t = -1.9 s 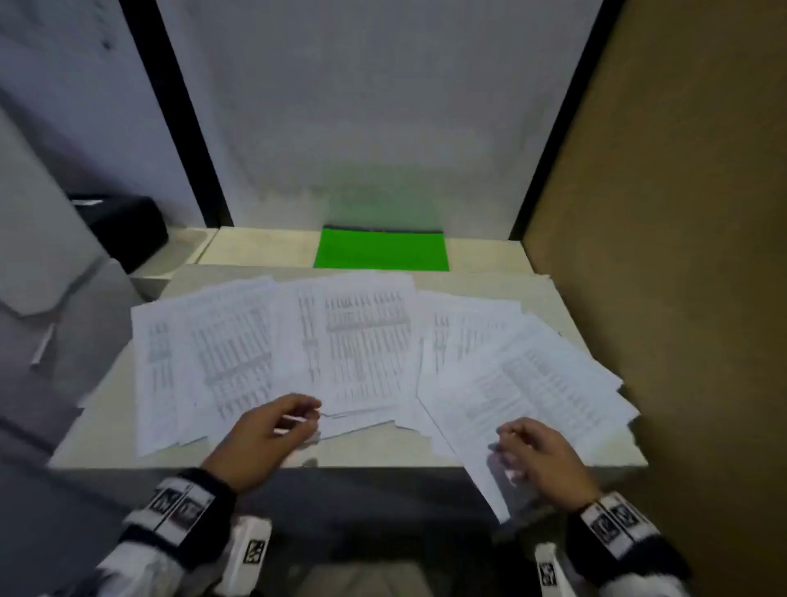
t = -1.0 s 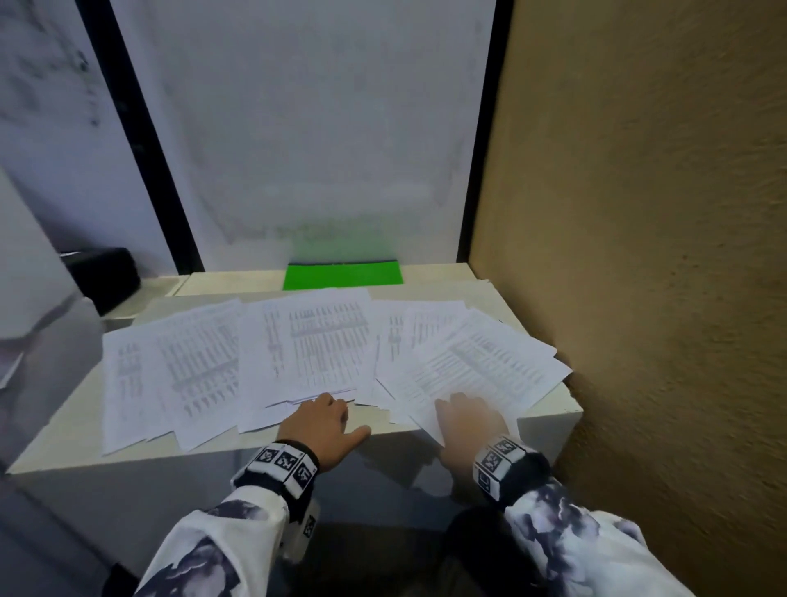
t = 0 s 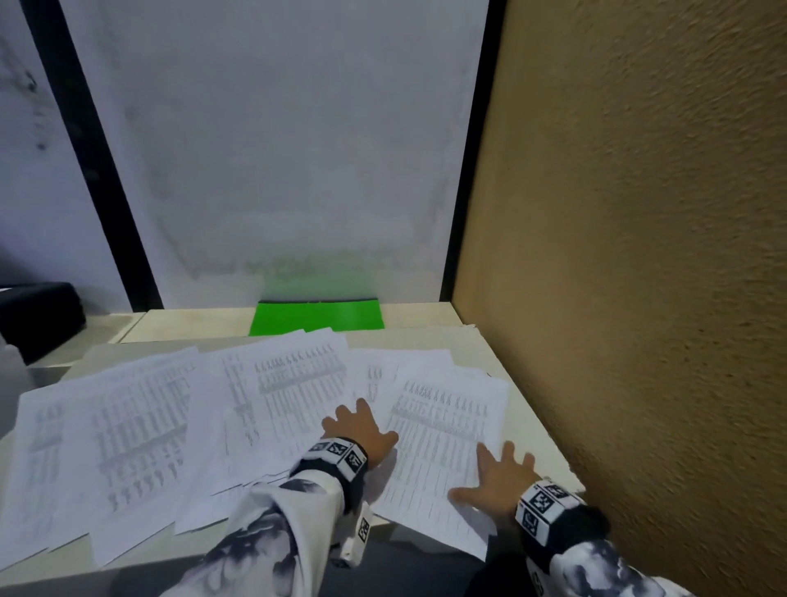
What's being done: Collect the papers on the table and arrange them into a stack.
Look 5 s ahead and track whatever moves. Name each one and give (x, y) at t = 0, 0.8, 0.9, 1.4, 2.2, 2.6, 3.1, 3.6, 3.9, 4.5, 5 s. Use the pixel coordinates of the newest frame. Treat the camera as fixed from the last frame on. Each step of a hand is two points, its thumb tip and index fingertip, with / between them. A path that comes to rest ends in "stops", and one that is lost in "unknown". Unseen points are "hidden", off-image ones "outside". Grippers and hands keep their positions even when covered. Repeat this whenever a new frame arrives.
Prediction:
stack of printed papers: (437, 449) (435, 442) (427, 425) (379, 406) (373, 426) (365, 464) (415, 437) (405, 447) (405, 448) (408, 450) (406, 456)
printed paper sheet: (307, 388) (307, 388) (307, 388) (307, 388) (307, 388) (307, 388) (307, 388) (319, 394) (318, 392) (273, 314) (399, 453)
left hand: (389, 433)/(356, 406) (397, 436)/(410, 410) (395, 412)/(405, 371) (332, 385)/(326, 342) (316, 435)/(317, 403) (315, 470)/(329, 420) (272, 423)/(243, 415) (313, 422)/(251, 387) (309, 427)/(263, 371) (235, 300)/(223, 266) (336, 455)/(337, 413)
right hand: (449, 486)/(479, 443) (448, 472)/(474, 432) (451, 443)/(482, 411) (418, 402)/(415, 379) (405, 427)/(400, 391) (403, 459)/(398, 437) (441, 456)/(434, 435) (438, 464)/(426, 437) (435, 465)/(425, 442) (442, 458)/(429, 439) (452, 415)/(441, 432)

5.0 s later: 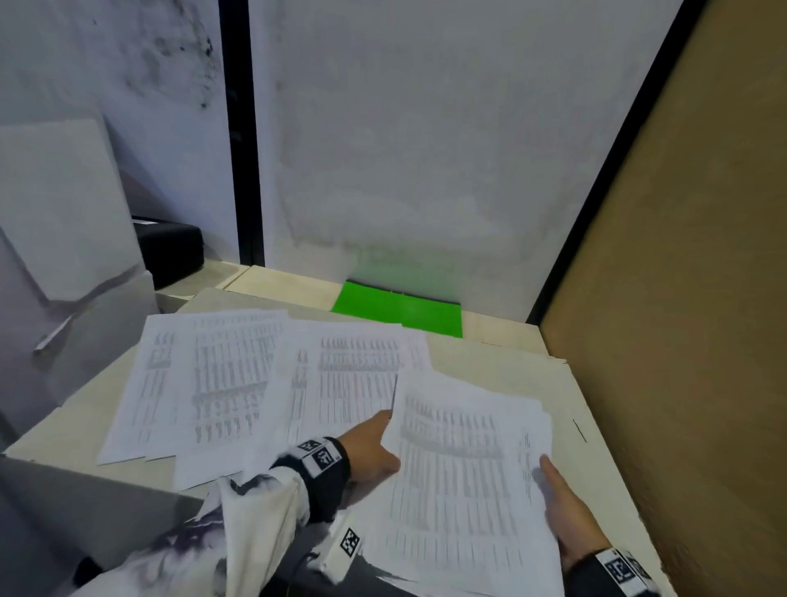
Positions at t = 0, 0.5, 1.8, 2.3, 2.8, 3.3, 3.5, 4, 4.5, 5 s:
bunch of printed papers: (347, 388) (347, 388) (347, 323) (396, 214) (470, 478) hidden hidden hidden hidden hidden
bunch of printed papers: hidden hidden (368, 391) (368, 391) (368, 391) (368, 391) (368, 391) (371, 392) (381, 385) (417, 293)
left hand: (398, 461)/(405, 416) (319, 392)/(276, 365) (315, 336)/(325, 261) (338, 256)/(315, 187) (407, 473)/(405, 412) (350, 410)/(304, 364) (343, 419)/(306, 361) (336, 402)/(306, 391) (351, 402)/(339, 368) (395, 277)/(393, 237)
right hand: (530, 460)/(511, 473) (502, 492)/(494, 475) (492, 493)/(492, 472) (499, 494)/(491, 474) (514, 457)/(500, 467) (500, 493)/(491, 473) stops

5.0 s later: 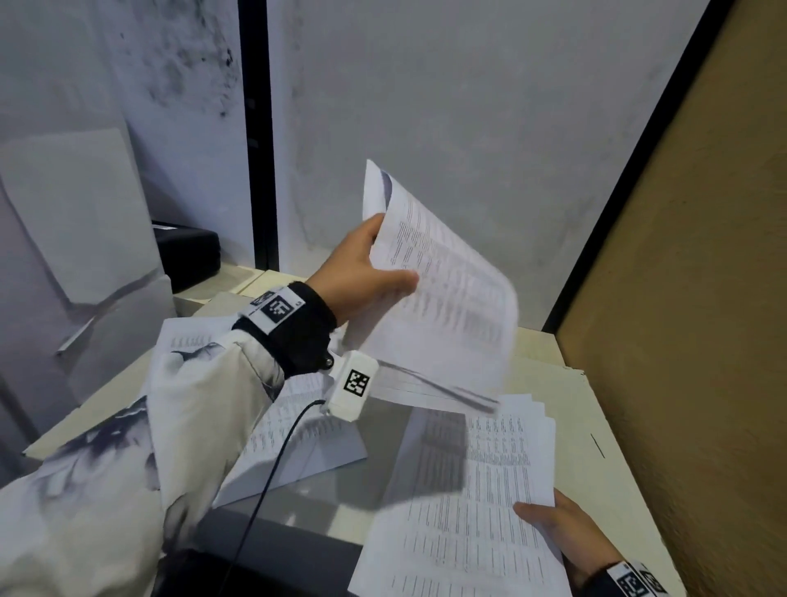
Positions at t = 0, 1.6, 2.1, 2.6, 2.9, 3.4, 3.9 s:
stack of printed papers: (470, 502) (470, 477) (469, 476) (468, 478) (472, 480) (466, 485) (455, 484)
bunch of printed papers: (295, 437) (283, 422) (285, 412) (320, 403) (348, 408) (327, 299) (435, 481)
left hand: (408, 285)/(407, 244) (240, 438)/(209, 356) (231, 421)/(188, 381) (280, 408)/(241, 369) (320, 405)/(281, 371) (322, 302)/(304, 250) (397, 477)/(386, 439)
right hand: (513, 510)/(505, 487) outside/(416, 572) (511, 503)/(504, 483) (505, 500)/(508, 481) (512, 501)/(506, 479) (511, 504)/(504, 481) (553, 465)/(537, 479)

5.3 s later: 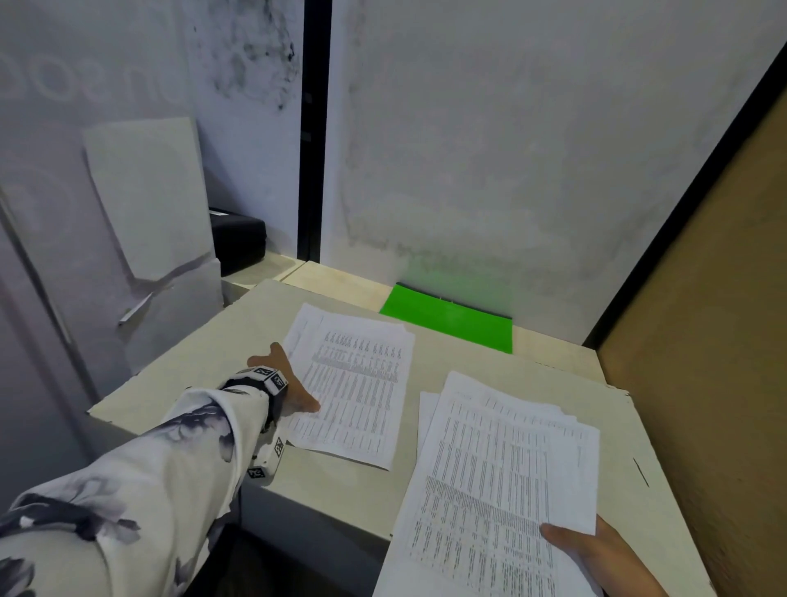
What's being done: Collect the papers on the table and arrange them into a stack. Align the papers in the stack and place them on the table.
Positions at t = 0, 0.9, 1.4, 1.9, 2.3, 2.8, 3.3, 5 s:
stack of printed papers: (498, 495) (496, 497) (490, 549) (493, 498) (476, 395) (443, 370) (439, 370) (432, 365)
bunch of printed papers: (348, 385) (374, 370) (534, 454) (510, 519) hidden hidden hidden hidden
left hand: (318, 411)/(279, 360) (350, 356)/(344, 327) (443, 399)/(424, 370) (429, 480)/(404, 468) (418, 370)/(414, 343) (391, 347)/(363, 308) (398, 330)/(371, 279) (392, 344)/(388, 321)
right hand: (535, 529)/(531, 483) (535, 528)/(529, 485) (542, 498)/(542, 489) (540, 527)/(534, 493) (524, 440)/(530, 407) (483, 400)/(504, 372) (478, 394)/(510, 357) (535, 265)/(532, 275)

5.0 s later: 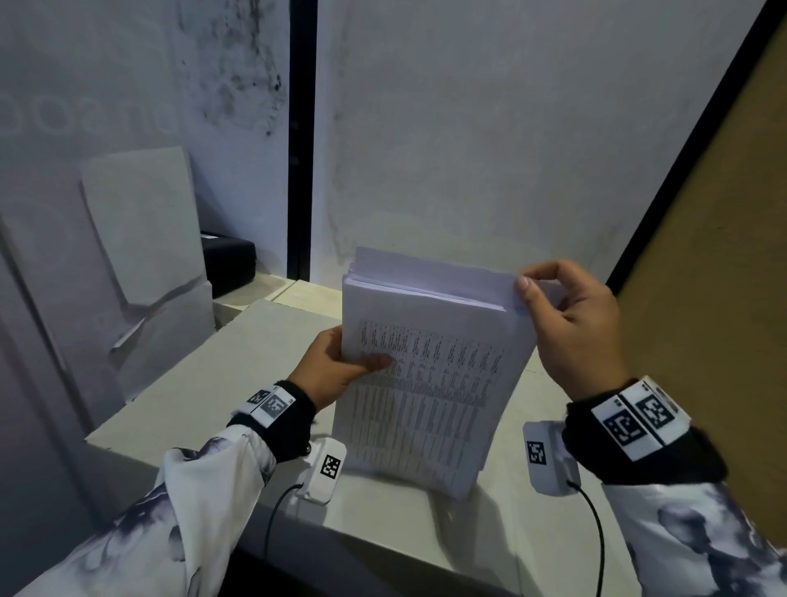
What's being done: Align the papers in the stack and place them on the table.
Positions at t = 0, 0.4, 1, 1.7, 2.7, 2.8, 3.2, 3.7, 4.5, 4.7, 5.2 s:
stack of printed papers: (428, 375) hidden hidden (427, 377) (434, 355) (437, 346) (434, 376) (434, 376) (435, 384) stops
printed paper sheet: (449, 281) hidden hidden (427, 380) hidden hidden hidden hidden hidden hidden hidden

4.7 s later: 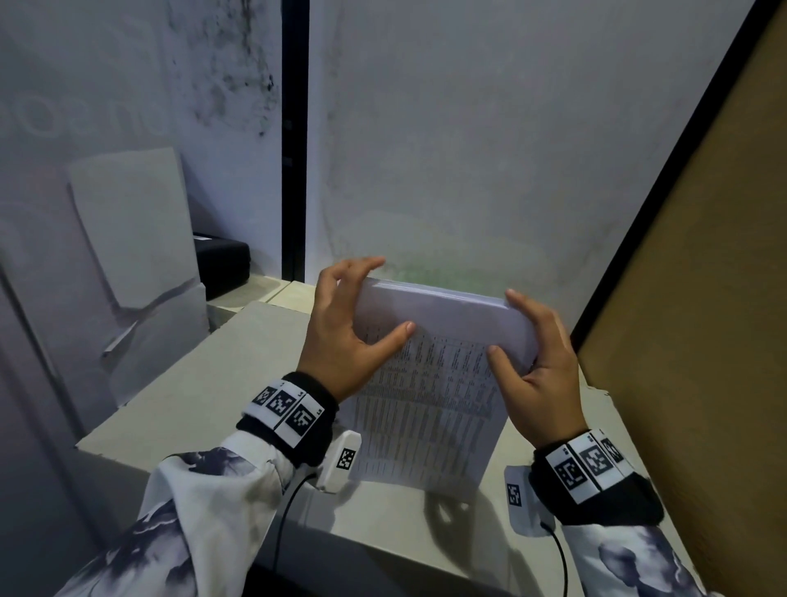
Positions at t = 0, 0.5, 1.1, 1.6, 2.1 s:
stack of printed papers: (430, 384) (434, 389) (428, 374) (418, 368) (328, 402)
left hand: (406, 328)/(385, 277) (407, 342)/(384, 301) (371, 371)/(367, 353) (350, 433)/(356, 401) (251, 422)/(260, 423)
right hand: (490, 348)/(512, 297) (483, 353)/(539, 294) (466, 407)/(460, 385) (459, 469)/(445, 442) (366, 482)/(347, 457)

